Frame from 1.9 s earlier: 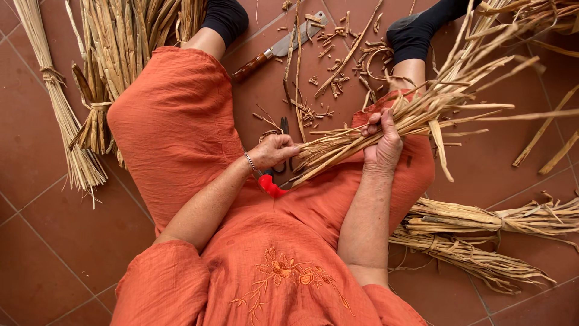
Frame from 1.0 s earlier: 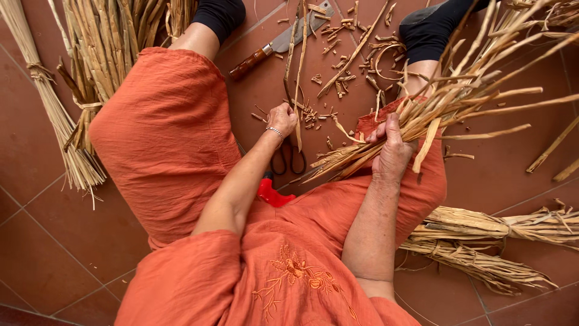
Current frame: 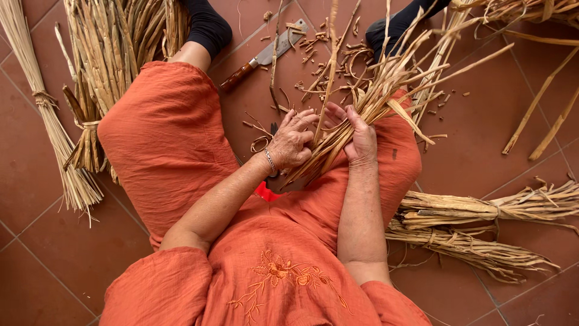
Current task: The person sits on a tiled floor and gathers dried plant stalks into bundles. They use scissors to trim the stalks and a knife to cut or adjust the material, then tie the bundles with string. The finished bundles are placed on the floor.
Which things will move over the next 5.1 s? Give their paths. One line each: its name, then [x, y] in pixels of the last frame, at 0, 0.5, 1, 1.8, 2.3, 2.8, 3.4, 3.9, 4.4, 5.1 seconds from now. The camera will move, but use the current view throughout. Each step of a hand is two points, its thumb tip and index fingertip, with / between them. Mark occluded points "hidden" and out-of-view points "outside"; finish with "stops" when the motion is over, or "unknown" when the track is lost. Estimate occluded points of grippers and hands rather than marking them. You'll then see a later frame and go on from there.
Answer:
loose bunch of dried stalks: [364, 113] [367, 111] [382, 119] [350, 109] [345, 98] [375, 97] [364, 103] [363, 108] [363, 108] [366, 101]
long tan dried stalk: [331, 71] [369, 66] hidden hidden hidden hidden hidden hidden hidden hidden
thin curly dried stalk: [259, 136] [259, 136] [263, 138] [302, 116] [302, 101] [284, 101] [285, 150] [259, 156] [256, 158] [275, 160]
left hand: [305, 149]/[307, 143] [311, 147]/[311, 145] [266, 144]/[262, 141] [294, 121]/[300, 117] [296, 92]/[304, 96] [195, 59]/[217, 67] [244, 125]/[260, 142] [216, 138]/[242, 148] [232, 168]/[247, 154] [230, 159]/[243, 181]
right hand: [352, 106]/[340, 105] [364, 103]/[351, 109] [377, 107]/[367, 114] [330, 110]/[329, 104] [326, 99]/[323, 99] [356, 83]/[360, 82] [347, 87]/[347, 90] [346, 96]/[348, 94] [345, 96]/[347, 92] [347, 89]/[349, 87]

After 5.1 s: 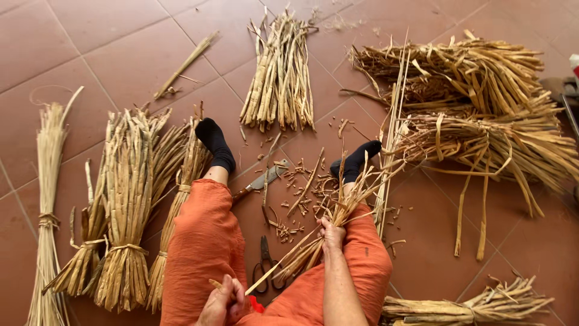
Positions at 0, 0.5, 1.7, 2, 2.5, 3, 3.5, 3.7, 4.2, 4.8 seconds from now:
loose bunch of dried stalks: [337, 222] [338, 222] [330, 226] [324, 234] [337, 226] [343, 227] [358, 234] [364, 238] [358, 237] [348, 233]
thin curly dried stalk: [267, 274] [267, 272] [297, 207] hidden hidden hidden hidden hidden hidden hidden
straight dried stalk: [308, 184] [308, 184] [308, 184] [308, 184] [308, 184] [308, 184] [308, 184] [308, 184] [314, 178] [305, 199]
bent dried stalk with dark end: [266, 181] [266, 181] [266, 181] [266, 181] [266, 181] [266, 181] [266, 181] [266, 181] [283, 163] [279, 219]
left hand: [225, 275]/[235, 298] [229, 275]/[245, 286] [301, 252]/[292, 248] [298, 279]/[295, 277] [266, 248]/[274, 247] [267, 256]/[270, 254] [274, 216]/[270, 209] [276, 211]/[278, 208] [295, 210]/[292, 207] [274, 236]/[272, 238]
right hand: [321, 213]/[322, 212] [322, 212]/[323, 212] [322, 216]/[316, 217] [322, 219]/[314, 216] [328, 217]/[327, 211] [335, 216]/[331, 215] [351, 225]/[351, 222] [359, 228]/[354, 234] [345, 226]/[348, 221] [338, 217]/[344, 212]

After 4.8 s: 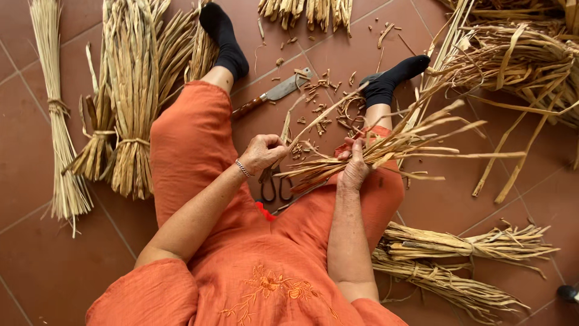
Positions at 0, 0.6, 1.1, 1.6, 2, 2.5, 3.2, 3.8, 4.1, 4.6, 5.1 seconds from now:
loose bunch of dried stalks: [366, 157] [352, 154] [367, 170] [359, 168] [366, 168] [365, 168] [374, 168] [365, 131] [336, 110] [306, 96] [310, 98]
straight dried stalk: [326, 111] [333, 146] hidden hidden hidden hidden hidden hidden hidden hidden hidden
bent dried stalk with dark end: [288, 122] [288, 122] [283, 145] [329, 173] hidden hidden hidden hidden hidden hidden hidden
left hand: [286, 150]/[284, 153] [294, 171]/[292, 170] [287, 167]/[289, 162] [310, 173]/[315, 168] [302, 166]/[304, 162] [320, 182]/[320, 172] [311, 199]/[316, 183] [299, 161]/[296, 149] [306, 152]/[299, 109] [311, 115]/[304, 80] [313, 120]/[313, 105]
right hand: [359, 139]/[367, 134] [347, 142]/[342, 136] [365, 154]/[359, 153] [356, 158]/[342, 150] [367, 159]/[358, 159] [367, 160]/[362, 156] [376, 156]/[374, 148] [356, 111]/[358, 114] [310, 102]/[316, 101] [280, 104]/[291, 81] [287, 106]/[295, 98]

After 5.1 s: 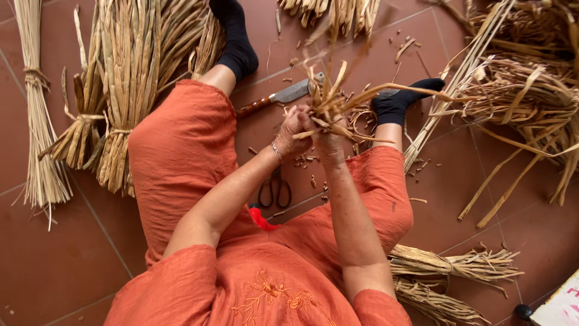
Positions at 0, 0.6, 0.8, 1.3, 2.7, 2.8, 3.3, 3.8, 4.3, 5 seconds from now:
loose bunch of dried stalks: [324, 110] [352, 162] [353, 165] [281, 130] [233, 110] [234, 110] [236, 112] [239, 118] [305, 152] [257, 128]
left hand: [323, 132]/[326, 118] [313, 199]/[317, 166] [321, 205]/[330, 155] [294, 141]/[295, 125] [253, 110]/[250, 101] [253, 110]/[251, 101] [255, 111]/[252, 103] [261, 113]/[258, 106] [341, 192]/[320, 145] [275, 118]/[274, 130]
right hand: [299, 116]/[308, 109] [355, 154]/[342, 158] [352, 161]/[340, 176] [319, 146]/[322, 131] [256, 257]/[252, 244] [259, 264]/[255, 252] [300, 212]/[315, 187] [302, 157]/[316, 137] [311, 151]/[317, 128] [311, 151]/[315, 141]

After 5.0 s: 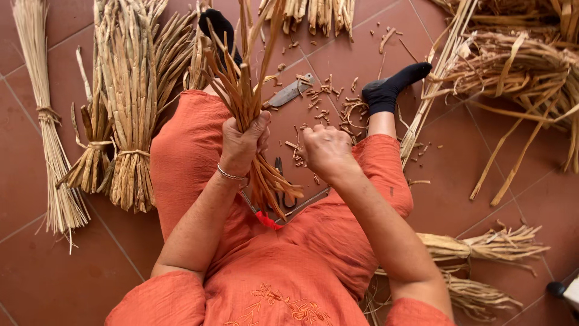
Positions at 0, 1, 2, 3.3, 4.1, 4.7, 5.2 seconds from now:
loose bunch of dried stalks: [249, 127] [253, 101] [230, 119] [247, 119] [276, 147] stops
black scissors: [282, 186] [282, 186] [282, 186] [312, 157] [337, 162] [339, 162] [341, 165]
left hand: [265, 115]/[266, 127] [270, 95]/[267, 103] [246, 111]/[245, 109] [250, 107]/[265, 113] [280, 140]/[294, 150] [282, 135]/[293, 147] [280, 138]/[288, 151]
right hand: [306, 145]/[309, 135] [277, 187]/[260, 167] [281, 159]/[290, 137] [304, 158]/[317, 153] [344, 161]/[324, 144] [342, 157]/[326, 148] [350, 162]/[325, 155]

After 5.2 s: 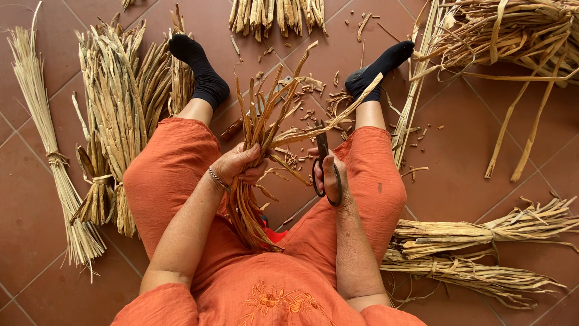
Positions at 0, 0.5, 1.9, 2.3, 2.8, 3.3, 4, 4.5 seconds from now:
loose bunch of dried stalks: [253, 154] [254, 152] [270, 158] [272, 162] [272, 161] [276, 164] [275, 156] [276, 156]
black scissors: [325, 161] [340, 161] [362, 153] [365, 150] [332, 171] [337, 170] [351, 168] [330, 170]
left hand: [255, 144]/[268, 156] [265, 140]/[269, 152] [286, 162]/[282, 168] [290, 170]/[292, 172] [295, 168]/[299, 160] [299, 173]/[300, 163] [296, 164]/[293, 154] [298, 160]/[285, 148]
right hand: [333, 157]/[312, 153] [341, 169]/[328, 143] [360, 146]/[350, 134] [363, 144]/[353, 135] [322, 168]/[328, 148] [316, 169]/[340, 144] [345, 160]/[340, 149] [316, 161]/[327, 150]

